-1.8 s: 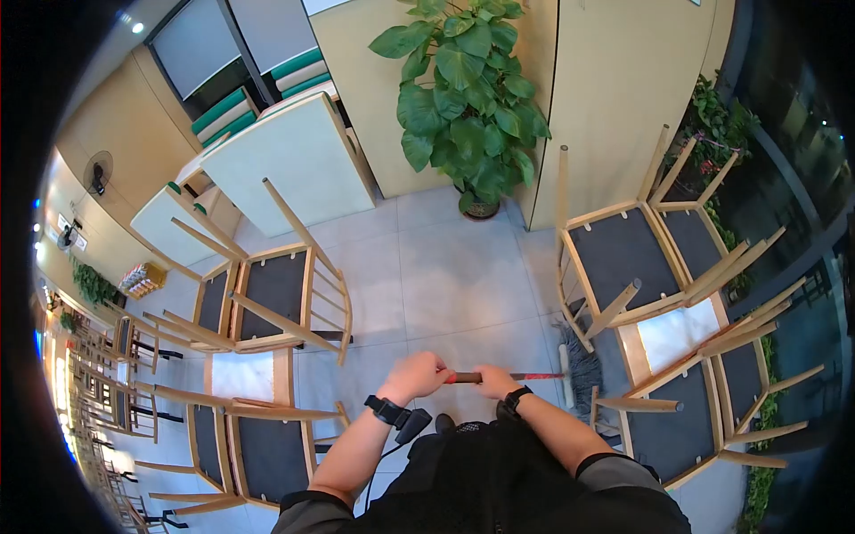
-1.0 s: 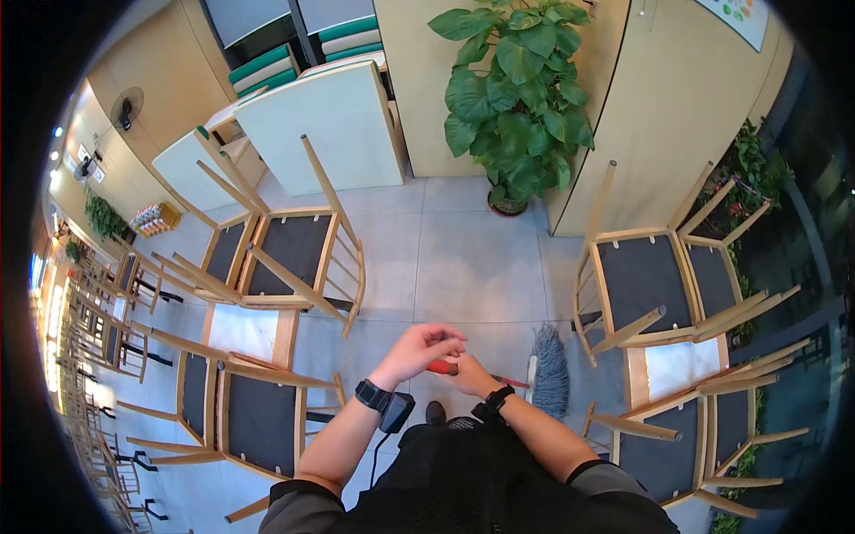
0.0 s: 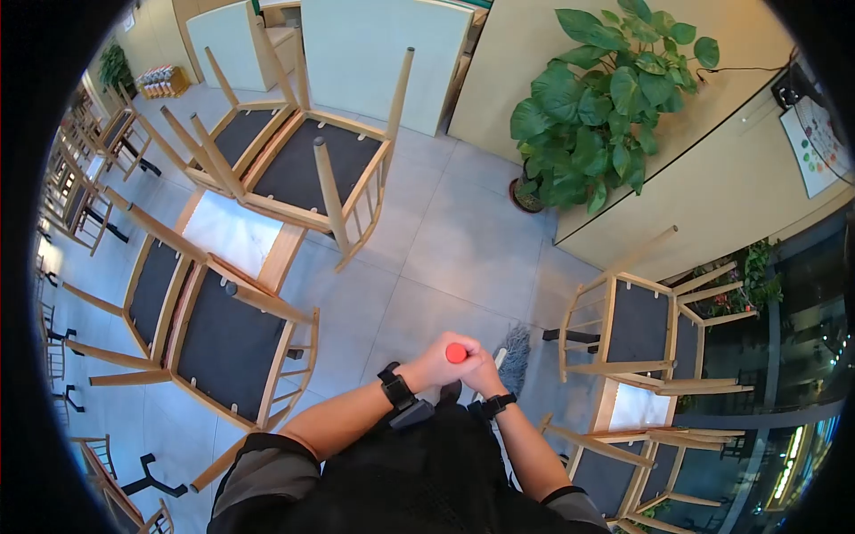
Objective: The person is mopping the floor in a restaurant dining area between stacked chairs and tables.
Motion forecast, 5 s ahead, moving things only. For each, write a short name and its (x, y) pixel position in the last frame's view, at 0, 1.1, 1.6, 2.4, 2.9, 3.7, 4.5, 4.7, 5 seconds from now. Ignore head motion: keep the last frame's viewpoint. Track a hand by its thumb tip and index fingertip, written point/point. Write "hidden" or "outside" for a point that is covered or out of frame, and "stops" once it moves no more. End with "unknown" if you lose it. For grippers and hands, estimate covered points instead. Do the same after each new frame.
red-handled gray string mop: (504, 358) (381, 374) (423, 399) (446, 376) (449, 358) (337, 301) (521, 372) (579, 398) (580, 416)
left hand: (479, 356)/(466, 359) (534, 438)/(527, 424) (536, 431)/(528, 419) (527, 436)/(523, 425) (532, 408)/(532, 400) (405, 340)/(400, 329) (552, 407)/(554, 403) (575, 440)/(579, 439) (549, 442)/(553, 440)
right hand: (451, 354)/(451, 349) (433, 375)/(427, 363) (524, 386)/(517, 377) (575, 424)/(580, 433) (576, 401)/(584, 407) (420, 341)/(426, 337) (593, 403)/(596, 408) (612, 441)/(617, 435) (593, 457)/(594, 458)

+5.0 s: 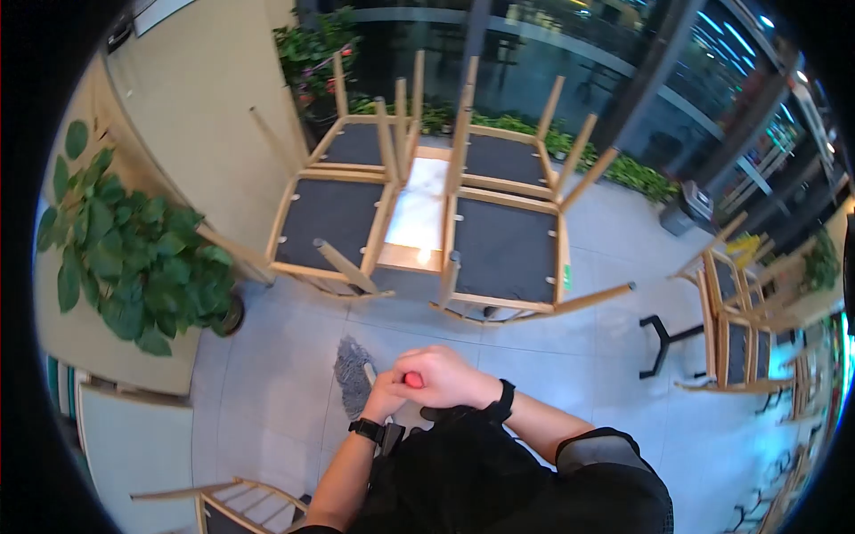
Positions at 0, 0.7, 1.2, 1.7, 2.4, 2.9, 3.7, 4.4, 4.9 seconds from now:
red-handled gray string mop: (369, 376) (399, 417) (495, 440) (638, 438) (643, 444) (642, 420) (643, 313) (667, 279) (667, 258)
left hand: (419, 380)/(419, 371) (436, 421)/(433, 416) (516, 425)/(523, 420) (626, 463)/(625, 465) (620, 518)/(621, 511) (626, 493)/(624, 490) (628, 370)/(627, 367) (658, 323)/(658, 319) (666, 300)/(665, 298)
right hand: (400, 389)/(405, 382) (444, 456)/(468, 455) (598, 444)/(599, 450) (694, 489)/(689, 497) (637, 527)/(643, 524) (646, 500)/(645, 501) (649, 374)/(647, 374) (679, 320)/(677, 323) (689, 295)/(687, 295)

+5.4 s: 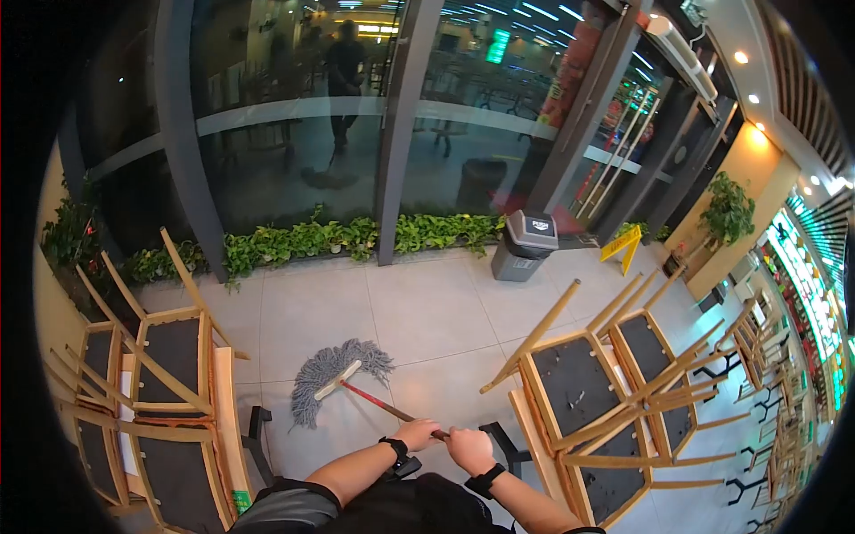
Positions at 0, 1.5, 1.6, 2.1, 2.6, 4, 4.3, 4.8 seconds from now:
red-handled gray string mop: (369, 398) (298, 299) (283, 294) (243, 279) (223, 252) (148, 270) (138, 266) (125, 266)
left hand: (441, 437)/(439, 431) (370, 313)/(368, 308) (357, 304)/(355, 300) (307, 284)/(305, 280) (272, 254)/(272, 253) (178, 260)/(180, 259) (167, 260)/(170, 258) (148, 266)/(152, 264)
right hand: (448, 435)/(458, 438) (374, 297)/(382, 293) (359, 287)/(366, 283) (309, 269)/(310, 265) (276, 234)/(272, 232) (177, 243)/(177, 241) (164, 236)/(161, 237) (145, 248)/(146, 250)

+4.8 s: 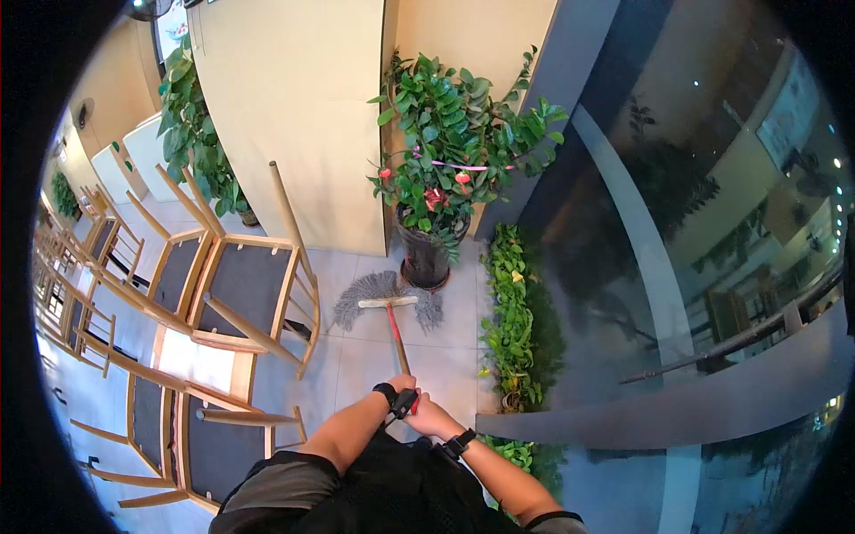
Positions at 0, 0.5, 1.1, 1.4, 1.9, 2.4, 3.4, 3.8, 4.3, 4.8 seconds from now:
red-handled gray string mop: (395, 330) (389, 355) (372, 413) (350, 479) (354, 518) (375, 513) outside outside outside outside
left hand: (412, 380)/(413, 391) (392, 414)/(395, 423) (387, 472)/(380, 482) outside outside outside outside outside outside outside
right hand: (401, 412)/(415, 396) (424, 435)/(430, 423) (397, 475)/(400, 464) (371, 518)/(359, 502) outside outside outside outside outside outside

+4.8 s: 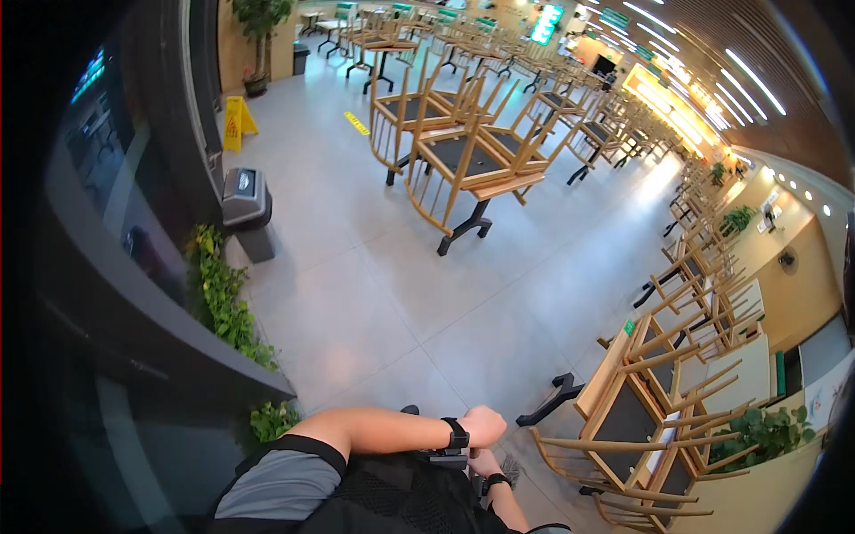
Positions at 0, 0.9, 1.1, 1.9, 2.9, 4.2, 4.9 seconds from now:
red-handled gray string mop: (508, 470) (526, 454) (526, 439) (446, 316) (488, 348) (404, 243) (441, 256)
left hand: (480, 438)/(482, 431) (508, 408)/(502, 383) (499, 384)/(492, 362) (387, 253)/(384, 244) (467, 283)/(464, 278) (369, 205)/(369, 202) (410, 207)/(409, 203)
right hand: (458, 455)/(465, 451) (479, 417)/(484, 424) (475, 398)/(480, 405) (379, 270)/(383, 274) (450, 300)/(451, 304) (366, 233)/(370, 238) (398, 229)/(402, 236)

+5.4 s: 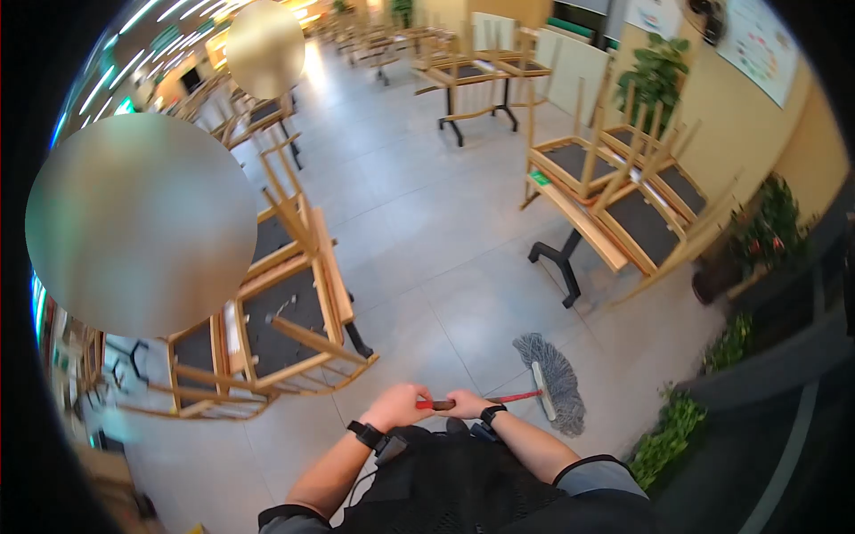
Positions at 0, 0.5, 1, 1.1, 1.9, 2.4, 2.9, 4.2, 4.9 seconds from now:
red-handled gray string mop: (513, 396) (492, 395) (454, 418) (455, 424) (510, 510) (495, 530) (442, 493) (325, 460) outside
left hand: (431, 408)/(426, 402) (411, 375)/(418, 368) (390, 387)/(385, 381) (395, 395)/(389, 389) (486, 519)/(479, 506) outside/(440, 529) (355, 514)/(343, 508) (249, 504)/(241, 502) outside
right hand: (439, 413)/(448, 405) (434, 384)/(444, 383) (414, 398)/(417, 396) (418, 402)/(420, 400) (479, 475)/(483, 476) (490, 488)/(488, 485) (420, 461)/(420, 463) (313, 457)/(321, 458) (393, 519)/(404, 525)

